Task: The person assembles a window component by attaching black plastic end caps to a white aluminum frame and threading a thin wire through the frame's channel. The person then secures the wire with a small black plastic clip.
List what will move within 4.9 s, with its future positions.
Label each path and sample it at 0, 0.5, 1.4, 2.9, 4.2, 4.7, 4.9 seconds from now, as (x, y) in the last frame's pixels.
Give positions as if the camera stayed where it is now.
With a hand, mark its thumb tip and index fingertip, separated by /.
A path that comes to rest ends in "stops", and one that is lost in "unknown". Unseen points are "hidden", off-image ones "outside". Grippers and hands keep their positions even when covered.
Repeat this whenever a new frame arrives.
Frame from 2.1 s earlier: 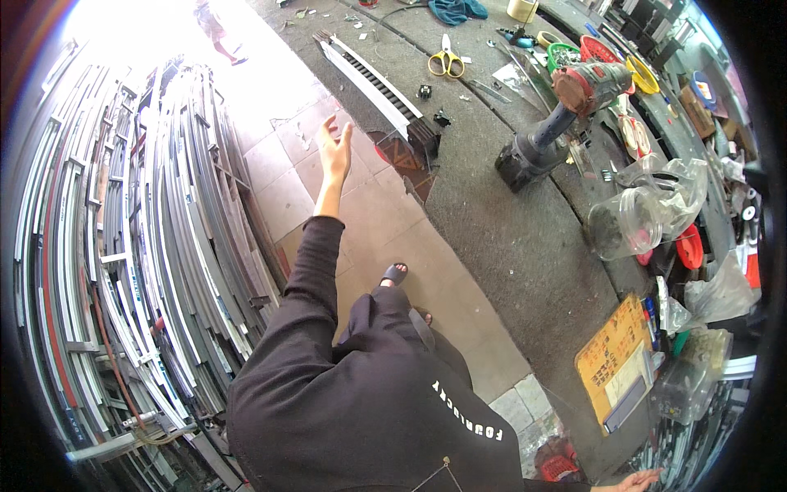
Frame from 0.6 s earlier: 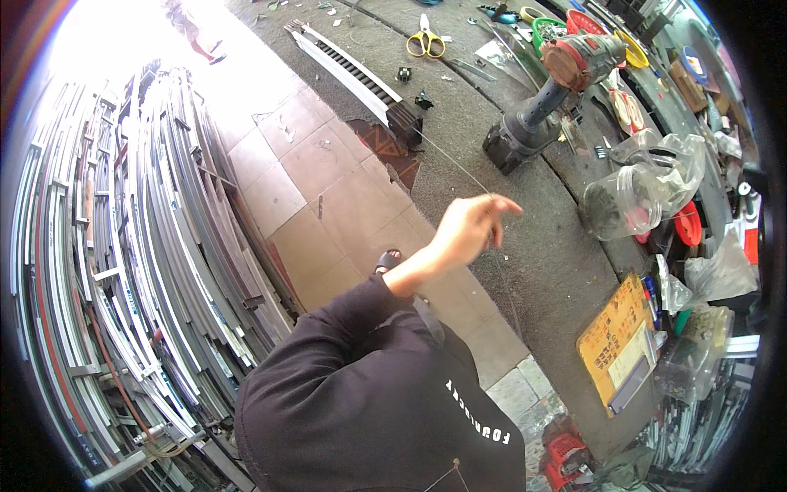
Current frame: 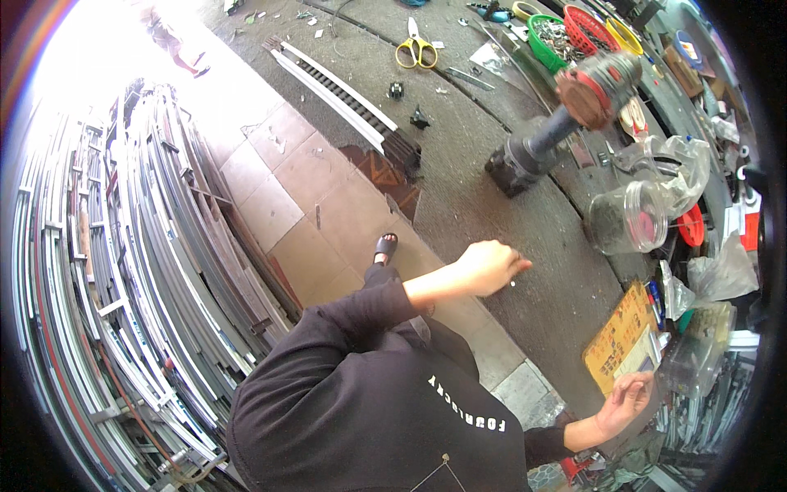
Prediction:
black plastic end cap: (419, 118) (427, 120) (433, 108) (465, 147) (465, 151) (471, 172) (470, 161)
thin wire: (526, 264) (502, 234) (425, 152) (464, 147) (472, 159) (472, 167) (472, 170)
left hand: (530, 266)/(518, 267) (420, 130)/(430, 117) (431, 63)/(456, 96) (456, 122)/(479, 130) (456, 130)/(479, 128) (458, 153)/(478, 144) (458, 140)/(481, 129)
right hand: (640, 386)/(633, 384) (552, 279)/(546, 281) (443, 163)/(437, 158) (467, 153)/(464, 154) (474, 161)/(467, 167) (459, 167)/(454, 168) (470, 171)/(458, 172)

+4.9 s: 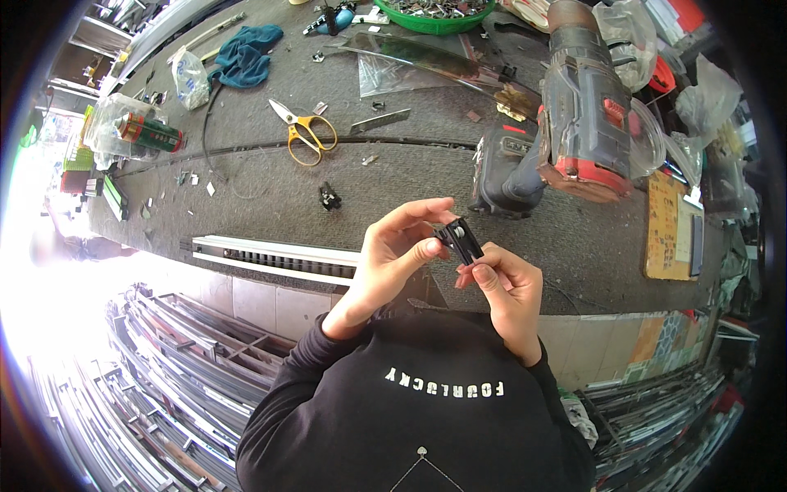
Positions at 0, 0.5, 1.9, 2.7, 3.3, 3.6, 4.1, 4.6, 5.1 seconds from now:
black plastic end cap: (460, 240) (464, 241) (468, 245) (465, 246) (463, 246) (462, 246) (467, 251) (466, 251) (440, 256)
thin wire: (473, 262) (479, 261) (480, 263) (483, 266) (477, 262) (476, 262) (477, 265) (464, 271) (450, 276)
left hand: (440, 244)/(446, 199) (444, 247)/(445, 198) (450, 249)/(454, 212) (445, 249)/(452, 215) (444, 248)/(449, 214) (443, 250)/(448, 215) (450, 252)/(457, 226) (450, 251)/(457, 238) (429, 208)/(437, 209)
right hand: (474, 267)/(462, 271) (486, 267)/(470, 270) (493, 266)/(473, 280) (496, 269)/(475, 285) (478, 271)/(468, 262) (480, 271)/(468, 265) (480, 270)/(464, 265) (472, 271)/(460, 264) (451, 275)/(457, 254)

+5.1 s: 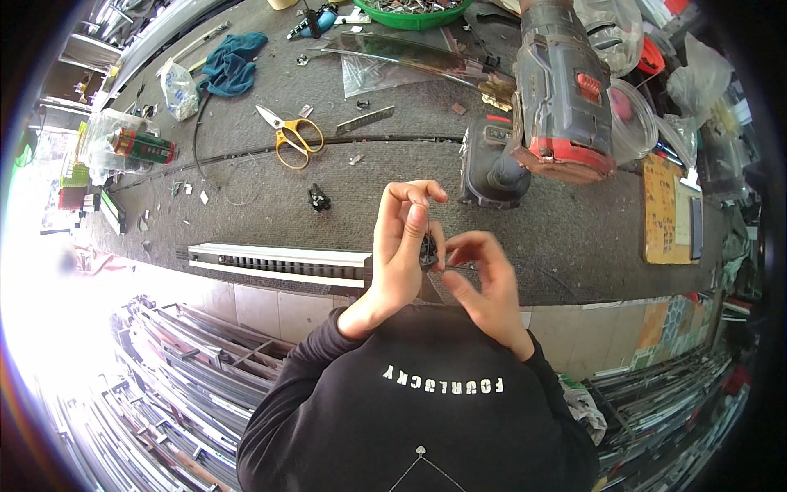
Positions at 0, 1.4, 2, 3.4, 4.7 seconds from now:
black plastic end cap: (428, 251) (447, 247) (432, 235) (487, 270) (490, 266)
thin wire: (439, 271) (484, 241) (453, 274) (472, 263) (452, 270)
left hand: (414, 203)/(423, 204) (444, 255)/(466, 228) (410, 241)/(443, 207) (472, 275)/(475, 258) (480, 284)/(489, 234)
right hand: (441, 270)/(447, 248) (474, 258)/(471, 253) (478, 280)/(477, 312) (487, 272)/(464, 272) (499, 281)/(496, 258)

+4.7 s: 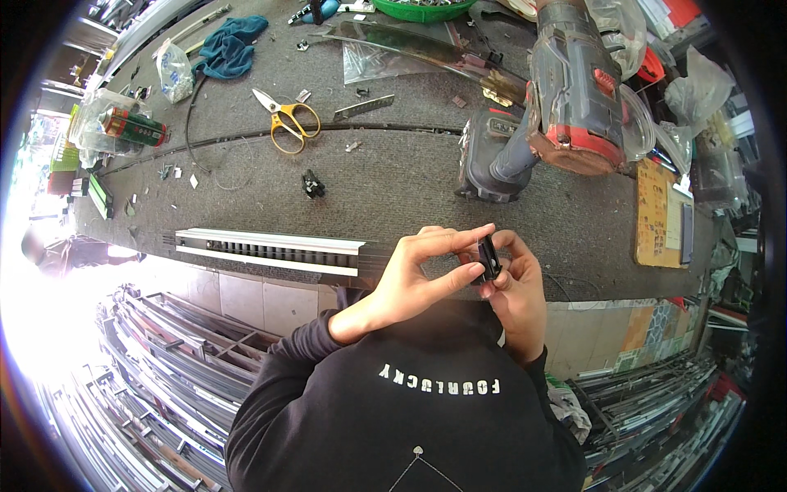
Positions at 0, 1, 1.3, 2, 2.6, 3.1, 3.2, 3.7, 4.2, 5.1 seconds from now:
thin wire: (449, 261) (463, 257) (473, 252) (476, 257) (473, 256) (473, 258) (472, 258) (479, 255) (447, 274) (391, 263)
left hand: (477, 276)/(487, 226) (466, 258)/(464, 247) (473, 261)/(477, 240) (472, 266)/(477, 256) (479, 254)/(479, 245) (480, 255)/(479, 248) (478, 258)/(475, 253) (465, 257)/(463, 250) (431, 277)/(427, 268) (322, 248)/(318, 239)
right hand: (497, 273)/(493, 250) (492, 273)/(478, 255) (490, 263)/(480, 255) (501, 271)/(483, 252) (499, 269)/(481, 253) (498, 272)/(482, 256) (498, 272)/(482, 256) (503, 267)/(492, 243) (478, 275)/(489, 266) (443, 267)/(464, 273)

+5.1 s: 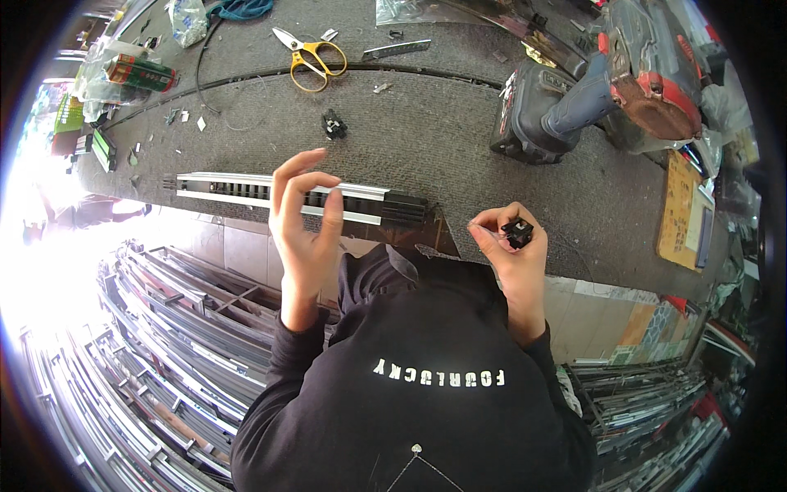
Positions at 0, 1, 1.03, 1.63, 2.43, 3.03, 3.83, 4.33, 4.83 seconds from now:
black plastic end cap: (518, 232) (473, 214) (473, 213) (483, 213) (554, 221) (540, 194) (454, 221) (438, 221) (440, 224)
thin wire: (418, 215) (409, 210) (410, 210) (322, 221) (416, 213) (378, 210) (339, 243) (352, 202) (346, 211)
left hand: (341, 193)/(337, 182) (377, 213)/(376, 205) (378, 213)/(376, 206) (195, 257)/(190, 251) (303, 210)/(293, 247) (291, 208)/(269, 240) (263, 241)/(257, 231) (279, 175)/(264, 218) (286, 182)/(268, 207)
right hand: (473, 227)/(494, 235) (429, 219)/(454, 221) (429, 220)/(454, 221) (498, 200)/(471, 212) (552, 218)/(542, 207) (552, 182)/(533, 189) (453, 233)/(453, 207) (437, 236)/(440, 208) (437, 236)/(439, 211)

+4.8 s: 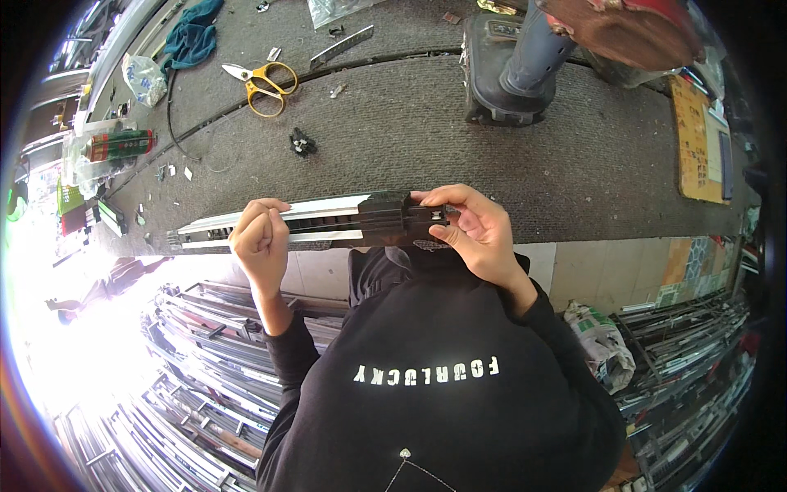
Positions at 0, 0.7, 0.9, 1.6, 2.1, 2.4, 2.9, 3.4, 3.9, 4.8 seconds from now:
left hand: (273, 211)/(261, 240) (262, 208)/(255, 243) (259, 207)/(255, 242) (253, 207)/(249, 243) (252, 207)/(261, 235) (245, 206)/(260, 233) (243, 214)/(262, 237) (244, 205)/(267, 220) (233, 206)/(242, 242) (233, 207)/(243, 242)
right hand: (430, 230)/(425, 204) (425, 232)/(421, 204) (427, 230)/(420, 206) (425, 235)/(416, 210) (421, 238)/(419, 209) (416, 239)/(418, 210) (414, 238)/(414, 206) (422, 231)/(418, 207) stops

